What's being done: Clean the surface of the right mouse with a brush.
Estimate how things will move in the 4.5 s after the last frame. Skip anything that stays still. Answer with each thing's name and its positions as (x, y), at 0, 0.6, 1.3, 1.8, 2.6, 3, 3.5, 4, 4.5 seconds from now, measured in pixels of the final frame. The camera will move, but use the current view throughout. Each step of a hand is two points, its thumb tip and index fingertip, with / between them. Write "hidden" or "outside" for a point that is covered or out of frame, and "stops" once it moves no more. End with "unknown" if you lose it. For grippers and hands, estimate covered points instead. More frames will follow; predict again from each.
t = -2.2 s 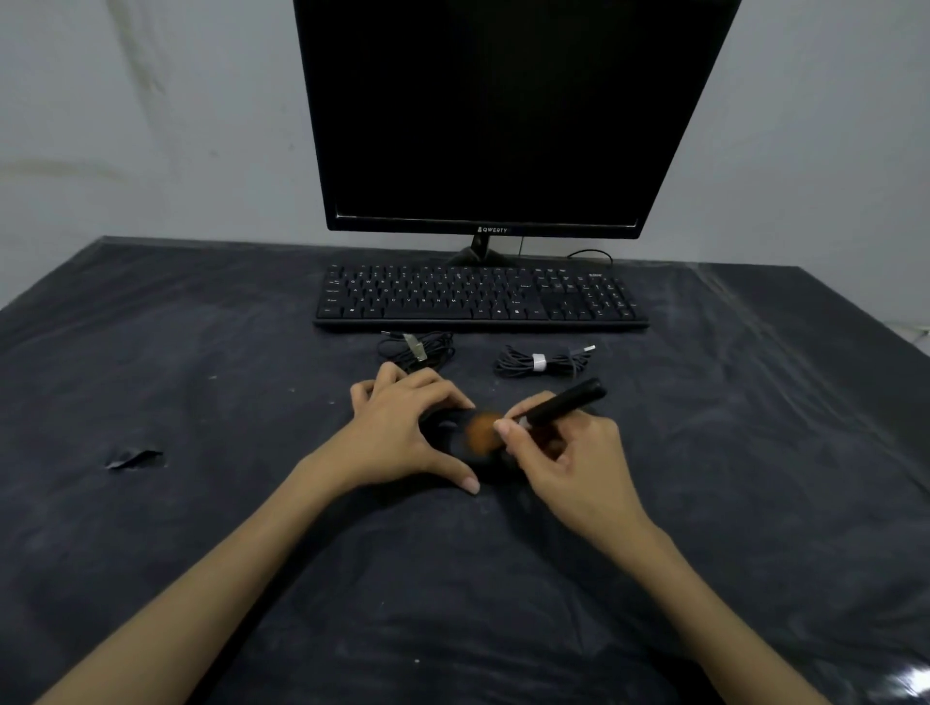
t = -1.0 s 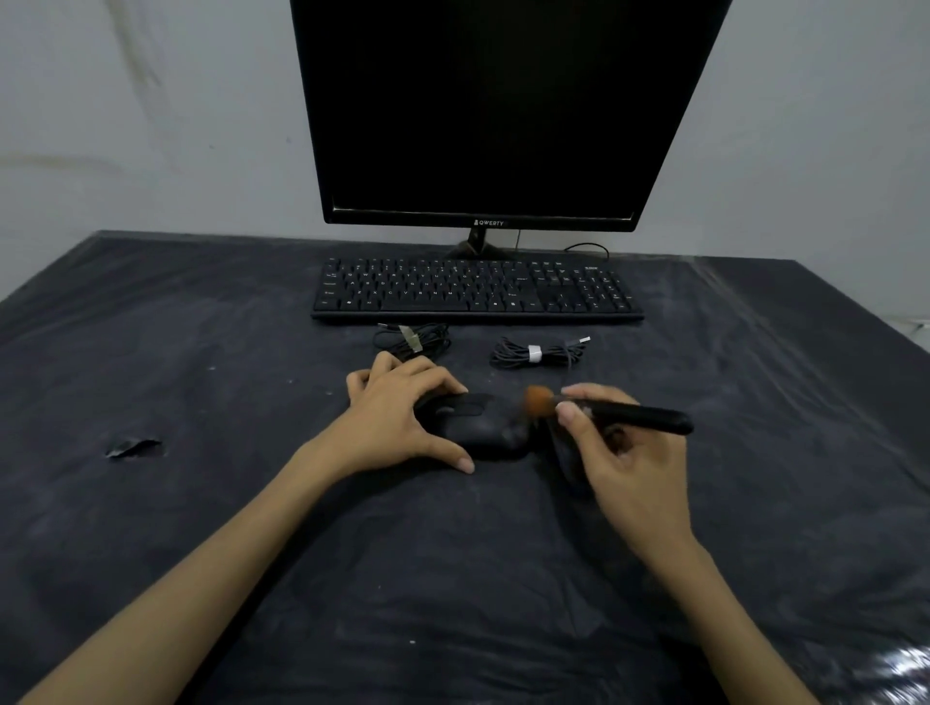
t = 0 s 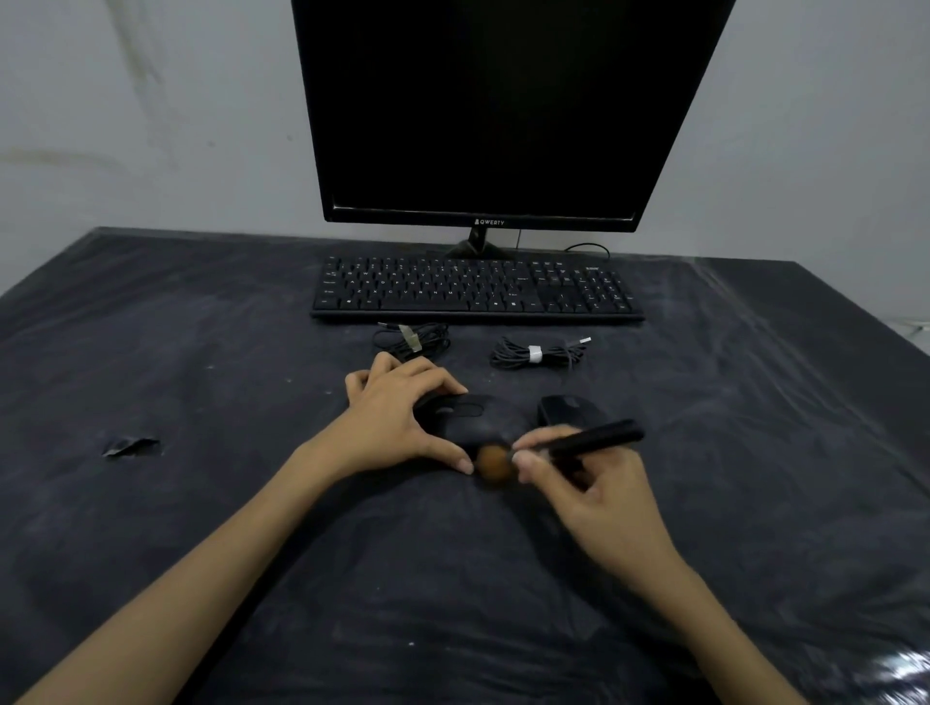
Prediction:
black wired mouse: (475, 422) (473, 447) (470, 435) (464, 434) (449, 434) stops
black-handled brush with orange bristles: (561, 446) (593, 391) (598, 389) (526, 371) (543, 365) (515, 342) (551, 354) (531, 336) (511, 378)
left hand: (479, 471)/(469, 393) (455, 478)/(486, 400) (466, 453)/(444, 356) (499, 490)/(447, 346) (461, 501)/(439, 343) stops
right hand: (519, 457)/(515, 453) (549, 390)/(548, 395) (546, 401)/(552, 400) (498, 390)/(504, 383) (492, 386)/(495, 380) (483, 361)/(483, 357) (504, 387)/(510, 382) (489, 360)/(496, 355) (474, 402)/(479, 399)

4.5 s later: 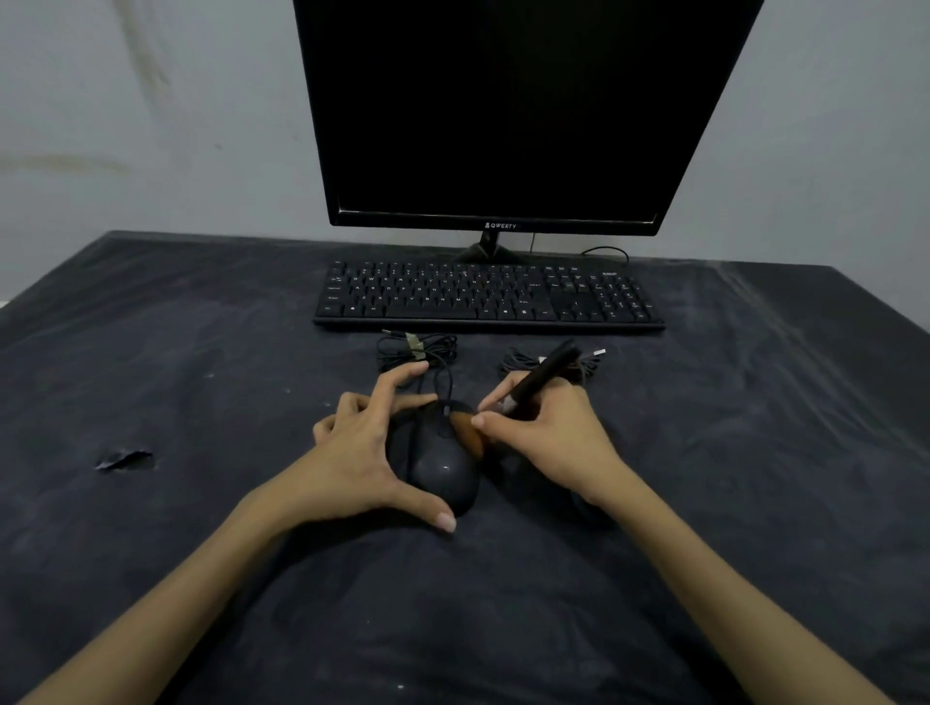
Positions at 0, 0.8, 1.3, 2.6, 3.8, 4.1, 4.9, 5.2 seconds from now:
black-handled brush with orange bristles: (517, 395) (516, 373) (528, 362) (650, 337) (523, 427) (535, 414) (541, 424) (507, 377)
left hand: (458, 530)/(436, 359) (459, 525)/(435, 358) (459, 524)/(435, 359) (462, 509)/(434, 351) (456, 504)/(423, 342) stops
right hand: (477, 420)/(483, 417) (491, 386)/(489, 382) (480, 383)/(485, 380) (608, 329)/(598, 344) (483, 436)/(485, 449) (493, 422)/(496, 439) (501, 433)/(500, 451) (482, 382)/(477, 395)

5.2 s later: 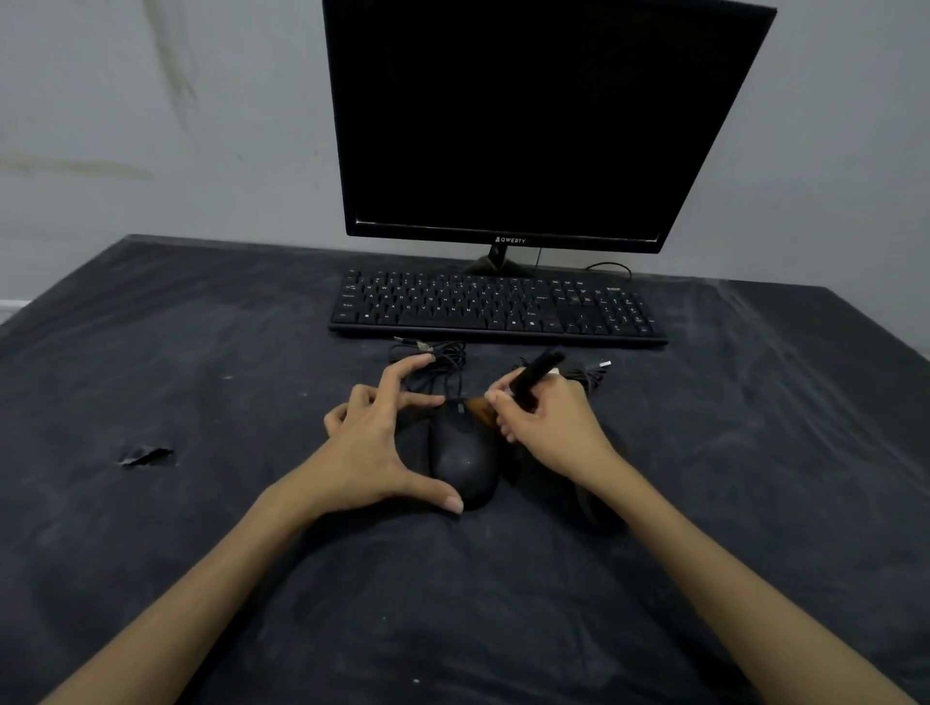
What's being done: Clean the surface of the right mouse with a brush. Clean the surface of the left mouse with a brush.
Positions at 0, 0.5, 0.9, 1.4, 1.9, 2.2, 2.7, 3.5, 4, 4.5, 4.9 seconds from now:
black-handled brush with orange bristles: (517, 385) (555, 371) (469, 369) (521, 356) (513, 402) (544, 380) (374, 347) (360, 372) (363, 371) (341, 375) (343, 378)
left hand: (470, 505)/(437, 348) (468, 506)/(435, 350) (465, 505)/(434, 352) (467, 504)/(428, 345) (466, 507)/(433, 346) (453, 437)/(464, 370) (373, 338)/(392, 329) (366, 367)/(376, 363) (363, 371)/(380, 365) (344, 375)/(358, 367) (345, 372)/(360, 364)
right hand: (493, 390)/(489, 401) (517, 372)/(513, 400) (438, 398)/(445, 399) (479, 385)/(480, 378) (469, 432)/(467, 427) (501, 406)/(508, 411) (502, 382)/(503, 400) (461, 485)/(480, 416) (456, 466)/(484, 414) (423, 445)/(471, 409) (461, 430)/(478, 401)

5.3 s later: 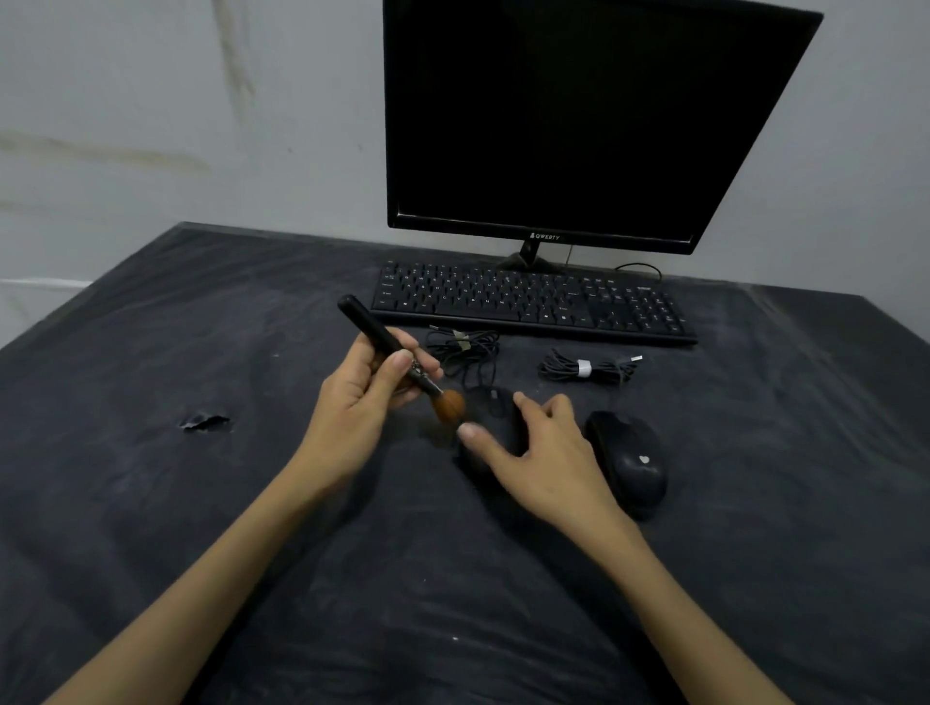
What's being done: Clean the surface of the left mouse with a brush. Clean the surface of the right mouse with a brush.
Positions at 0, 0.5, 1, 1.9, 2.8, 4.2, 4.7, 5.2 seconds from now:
black wired mouse: (493, 429) (491, 437) (491, 436) (491, 437) (498, 442) (498, 442) (509, 431) (472, 400)
black-handled brush with orange bristles: (401, 359) (398, 360) (397, 354) (418, 350) (522, 349) (572, 345) (613, 348) (603, 354)
left hand: (404, 351)/(417, 343) (399, 353)/(415, 346) (401, 349)/(415, 339) (415, 345)/(435, 343) (538, 362)/(550, 337) (442, 415)/(448, 380) (569, 459)/(490, 341) (482, 454)/(428, 332)
right hand: (466, 425)/(514, 387) (493, 428)/(510, 388) (502, 423)/(511, 388) (502, 423)/(511, 387) (504, 412)/(504, 379) (535, 359)/(535, 363) (580, 333)/(569, 364) (558, 350)/(556, 358)

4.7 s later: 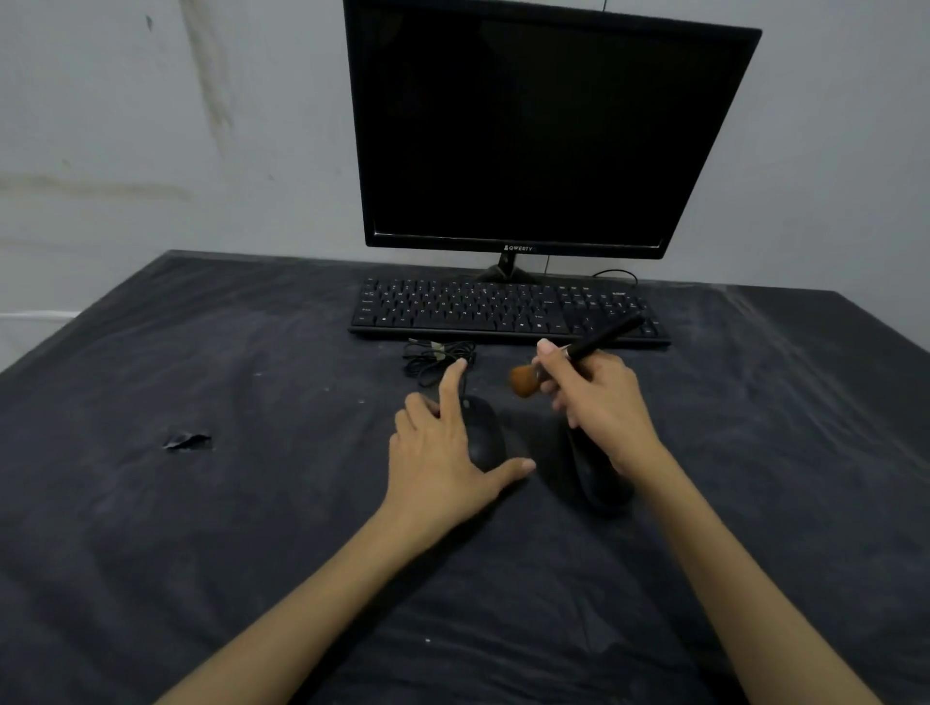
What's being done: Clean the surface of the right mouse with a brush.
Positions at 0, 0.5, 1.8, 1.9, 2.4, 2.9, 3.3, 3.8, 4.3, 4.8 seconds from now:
black wired mouse: (478, 436) (442, 408) (434, 427) (434, 428) (438, 428) (439, 430) (438, 428) (437, 426) (428, 428) (433, 417)
black-handled brush with orange bristles: (577, 352) (564, 358) (508, 379) (509, 371) (529, 342) (505, 356) (509, 361) (524, 364) (490, 392) (529, 362)
left hand: (539, 461)/(459, 350) (455, 460)/(399, 345) unknown
right hand: (543, 338)/(537, 369) (521, 356)/(519, 363) (472, 378)/(468, 386) (478, 376)/(478, 383) (498, 339)/(497, 349) (472, 362)/(480, 375) (483, 366)/(492, 379) (489, 362)/(486, 365) (458, 397)/(453, 400) (499, 359)/(495, 365)

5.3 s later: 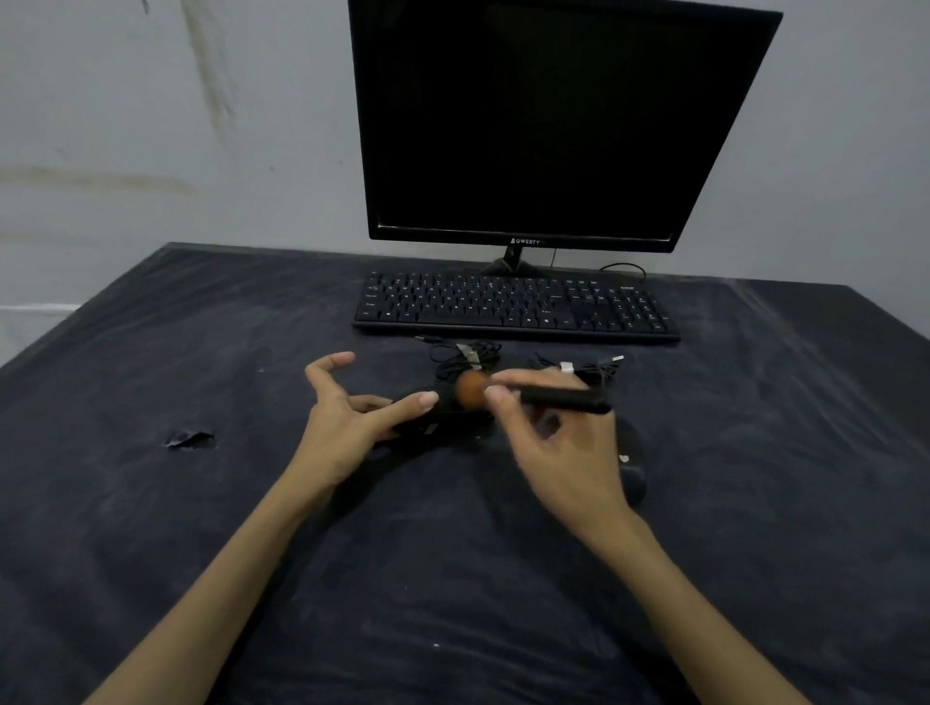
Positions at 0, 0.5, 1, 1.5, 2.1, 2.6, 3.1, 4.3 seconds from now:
black wired mouse: (442, 408) (438, 417) (433, 382) (431, 382) (438, 403) (442, 419) (446, 419) (484, 390)
black-handled brush with orange bristles: (532, 395) (516, 415) (489, 419) (520, 384) (536, 375) (522, 389) (523, 349) (657, 406)
left hand: (435, 400)/(363, 355) (426, 384)/(360, 365) (411, 370)/(367, 374) (407, 365)/(400, 380) (424, 385)/(367, 365) (451, 459)/(384, 372) (444, 465)/(380, 374) (466, 427)/(445, 325)
right hand: (496, 387)/(492, 382) (487, 407)/(485, 402) (445, 415)/(440, 405) (479, 379)/(473, 363) (499, 367)/(491, 367) (494, 389)/(494, 395) (498, 348)/(502, 357) (633, 387)/(623, 423)

